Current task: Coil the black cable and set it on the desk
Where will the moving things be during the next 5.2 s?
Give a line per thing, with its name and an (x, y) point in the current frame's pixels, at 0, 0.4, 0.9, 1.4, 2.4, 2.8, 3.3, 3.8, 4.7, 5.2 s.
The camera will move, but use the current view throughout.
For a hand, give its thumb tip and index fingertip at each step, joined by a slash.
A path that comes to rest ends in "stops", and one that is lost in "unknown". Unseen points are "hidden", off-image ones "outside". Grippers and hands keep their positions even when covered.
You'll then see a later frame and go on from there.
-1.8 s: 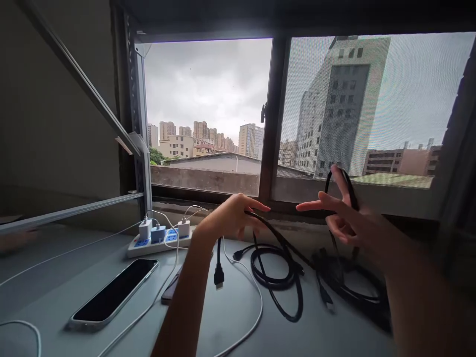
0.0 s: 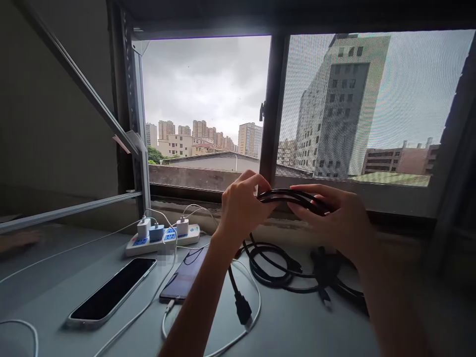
black HDMI cable: (286, 223) (291, 221) (286, 205) (292, 209) (346, 181) (312, 187) (298, 199) (292, 210) (291, 216) (285, 219)
left hand: (278, 195)/(270, 195) (279, 195)/(282, 193) (259, 179)/(246, 201) (261, 181)/(253, 201) (324, 214)/(344, 245) (283, 186)/(289, 191) (281, 187)/(278, 200) (261, 177)/(266, 203) (279, 181)/(271, 203) (278, 185)/(275, 208)
right hand: (289, 205)/(288, 192) (289, 210)/(283, 191) (301, 192)/(307, 179) (309, 186)/(301, 188) (367, 183)/(393, 150) (329, 182)/(349, 162) (316, 181)/(324, 160) (313, 184)/(308, 177) (303, 189)/(294, 183) (288, 194)/(287, 184)

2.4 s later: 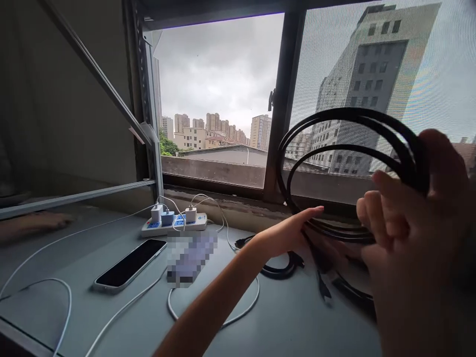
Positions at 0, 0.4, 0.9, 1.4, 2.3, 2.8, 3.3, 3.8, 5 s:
black HDMI cable: (350, 174) (315, 181) (298, 192) (292, 203) (290, 209) (285, 212) (279, 225) (278, 233) (276, 250)
left hand: (325, 209)/(344, 242) (284, 177)/(290, 183) (281, 178)/(278, 192) (262, 168)/(266, 194) (279, 173)/(272, 195) (278, 176)/(275, 201) (279, 185)/(275, 209) (278, 189)/(265, 211) (267, 246)/(268, 232)
right hand: (370, 176)/(406, 138) (334, 175)/(360, 154) (318, 174)/(330, 151) (317, 176)/(312, 169) (306, 182)/(297, 175) (290, 187)/(290, 176) (282, 195)/(282, 196) (271, 206)/(269, 188) (287, 241)/(283, 235)

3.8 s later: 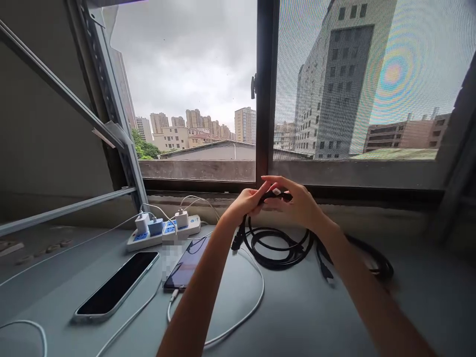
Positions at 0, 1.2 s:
black HDMI cable: (277, 226) (274, 242)
left hand: (272, 181)/(261, 206) (266, 240)/(265, 226)
right hand: (266, 199)/(261, 181) (284, 232)/(280, 226)

